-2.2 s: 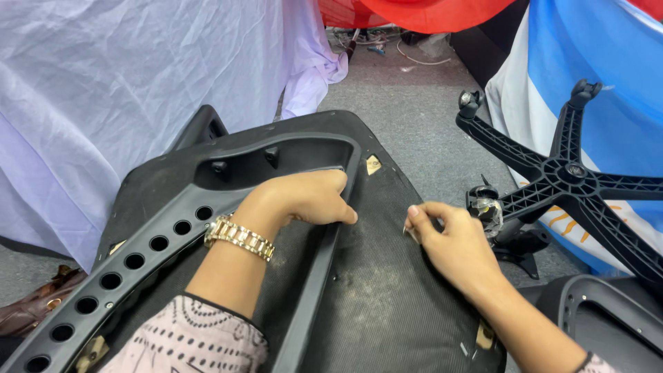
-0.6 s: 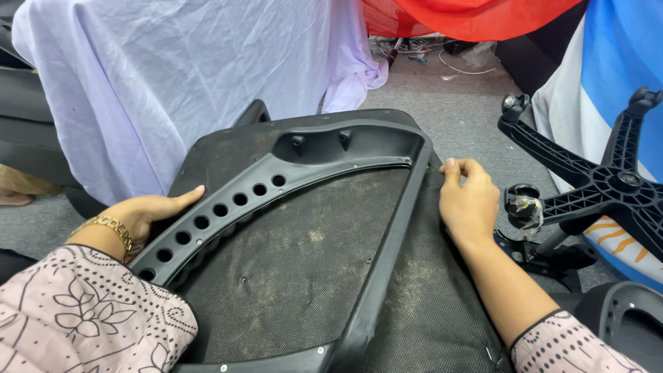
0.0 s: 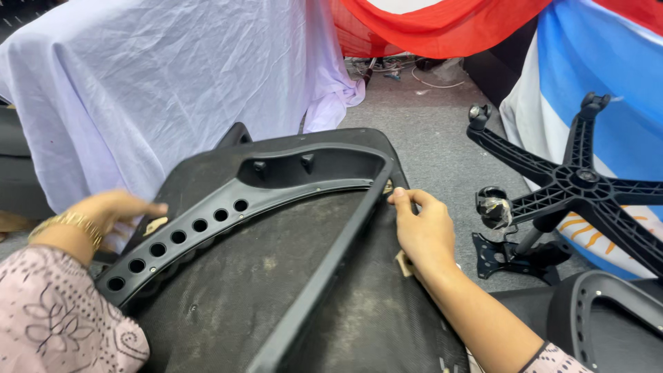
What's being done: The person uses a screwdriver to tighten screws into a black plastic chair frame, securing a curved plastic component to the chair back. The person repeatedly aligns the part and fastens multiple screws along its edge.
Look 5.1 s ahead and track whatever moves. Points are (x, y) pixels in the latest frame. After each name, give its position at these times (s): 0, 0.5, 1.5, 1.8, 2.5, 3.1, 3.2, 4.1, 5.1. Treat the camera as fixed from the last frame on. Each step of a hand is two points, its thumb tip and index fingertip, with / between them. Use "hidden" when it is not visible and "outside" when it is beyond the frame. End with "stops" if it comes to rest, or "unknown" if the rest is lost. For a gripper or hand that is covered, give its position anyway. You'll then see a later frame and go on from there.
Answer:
black plastic armrest frame with holes: (254, 199) (254, 199) (254, 199) (254, 199) (254, 199) (254, 199) (254, 199) (254, 199) (64, 316)
black mesh chair cushion: (285, 269) (200, 304) (200, 304) (200, 304) (200, 304) (200, 304) (200, 304) (200, 304) (303, 264)
red and black screwdriver: hidden hidden (403, 246) (403, 246) (403, 246) (455, 232) (461, 232) (412, 262) (333, 165)
black five-leg wheeled chair base: (584, 178) (584, 178) (531, 200) (496, 191) (545, 216) stops
left hand: (170, 204)/(146, 218) (436, 151)/(434, 158) (403, 228)/(407, 236) (430, 213)/(432, 220) (440, 236)/(439, 236) (442, 215)/(448, 218) (443, 209)/(451, 212) (396, 226)/(396, 223) (270, 219)/(262, 213)
right hand: (397, 191)/(395, 205) (428, 207)/(414, 217) (441, 257)/(444, 259) (438, 242)/(435, 237) (453, 259)/(459, 264) (456, 250)/(457, 244) (461, 259)/(458, 251) (416, 278)/(420, 283) (346, 186)/(339, 194)

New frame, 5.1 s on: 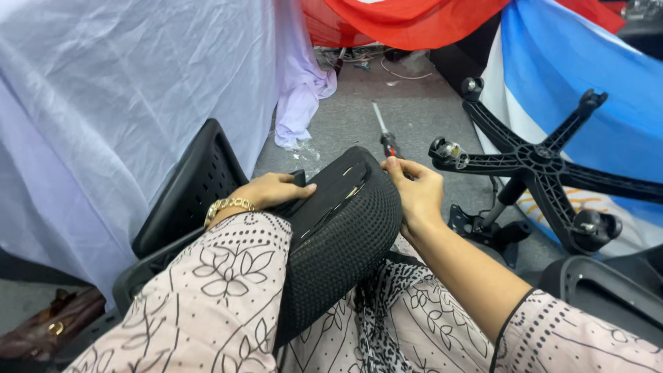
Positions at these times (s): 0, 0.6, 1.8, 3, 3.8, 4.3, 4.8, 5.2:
black plastic armrest frame with holes: (150, 271) (203, 232) (308, 158) (310, 154) (269, 166) (311, 164) (311, 164) (319, 155)
black mesh chair cushion: (326, 233) (352, 243) (294, 216) (323, 244) (331, 235) stops
red and black screwdriver: (387, 141) (334, 124) (503, 144) (505, 144) (552, 84) (440, 42) (414, 113) (424, 138)
left hand: (309, 190)/(293, 186) (334, 175)/(315, 176) (478, 224)/(457, 201) (242, 191)/(195, 167) (369, 118)/(336, 87) (458, 30)/(468, 71) (443, 131)/(429, 141) (459, 154)/(450, 155)
right hand: (391, 161)/(382, 168) (353, 113)/(350, 124) (495, 148)/(488, 163) (510, 143)/(502, 155) (562, 105)/(545, 115) (488, 64)/(468, 63) (493, 95)/(487, 93) (494, 146)/(490, 131)

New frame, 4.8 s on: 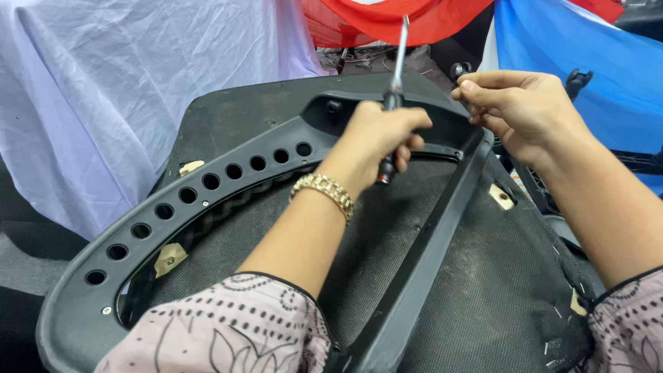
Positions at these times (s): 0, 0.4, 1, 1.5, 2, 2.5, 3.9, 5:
black plastic armrest frame with holes: (306, 153) (309, 147) (306, 146) (309, 147) (309, 146) (307, 143) (289, 147) (299, 160)
red and black screwdriver: (394, 102) (405, 126) (401, 127) (410, 128) (408, 126) (420, 98) (471, 90) (473, 115)
left hand: (422, 120)/(411, 131) (439, 142)/(431, 145) (433, 152)/(422, 144) (442, 150)/(428, 141) (432, 144)/(428, 138) (443, 118)/(450, 115) (437, 122)/(437, 133) (426, 155)/(431, 170)
right hand: (464, 84)/(458, 84) (470, 133)/(466, 121) (472, 140)/(465, 133) (471, 146)/(464, 142) (465, 145)/(465, 136) (445, 105)/(424, 81) (452, 127)/(468, 108) (457, 139)/(474, 143)

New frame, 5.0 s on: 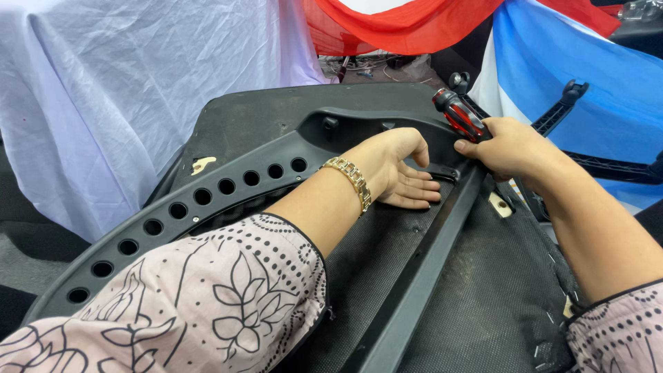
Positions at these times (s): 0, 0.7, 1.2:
red and black screwdriver: (471, 124) (467, 121) (462, 113)
left hand: (426, 163)/(430, 178) (301, 175)/(274, 126) (303, 190)/(278, 122)
right hand: (456, 147)/(473, 151) (450, 143)/(458, 138) (448, 134)/(453, 129)

